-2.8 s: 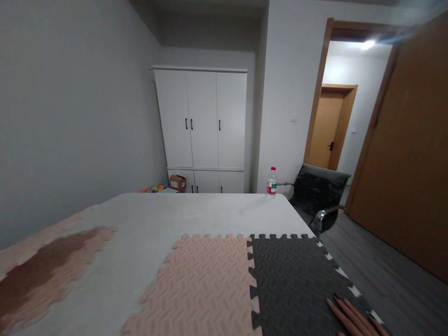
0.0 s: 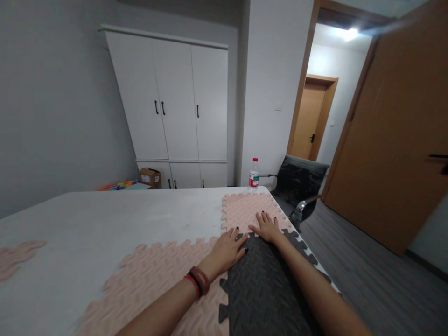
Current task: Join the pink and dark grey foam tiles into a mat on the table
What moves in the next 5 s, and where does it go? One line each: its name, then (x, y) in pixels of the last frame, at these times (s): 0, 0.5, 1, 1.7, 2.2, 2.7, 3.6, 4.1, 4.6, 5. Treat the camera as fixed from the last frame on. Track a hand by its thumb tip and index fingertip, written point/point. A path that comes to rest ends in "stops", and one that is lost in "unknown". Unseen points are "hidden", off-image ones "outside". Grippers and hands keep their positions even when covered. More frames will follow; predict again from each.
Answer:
pink foam tile: (13, 259) (13, 259) (13, 259) (13, 259) hidden hidden (191, 218) stops
right hand: (252, 225)/(258, 214) (271, 221)/(273, 213) (267, 231)/(273, 216) (269, 232)/(272, 219) (269, 231)/(271, 219) (254, 220)/(257, 215) (213, 218)/(218, 210) (210, 221)/(216, 213) (174, 231)/(178, 217) (164, 239)/(170, 226)

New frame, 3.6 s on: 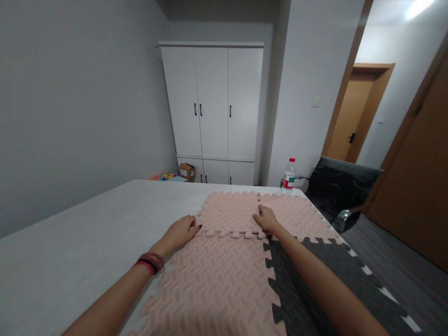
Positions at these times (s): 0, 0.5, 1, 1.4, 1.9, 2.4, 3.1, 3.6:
left hand: (198, 226)/(194, 228) (201, 229)/(197, 229) (201, 229)/(203, 220) (206, 230)/(205, 222) (207, 231)/(206, 221) (217, 203)/(215, 199) (263, 200)/(261, 194) (273, 225)/(271, 213)
right hand: (255, 215)/(258, 207) (252, 217)/(256, 210) (224, 222)/(224, 209) (216, 228)/(218, 216) (249, 221)/(252, 212) (319, 227)/(320, 218) stops

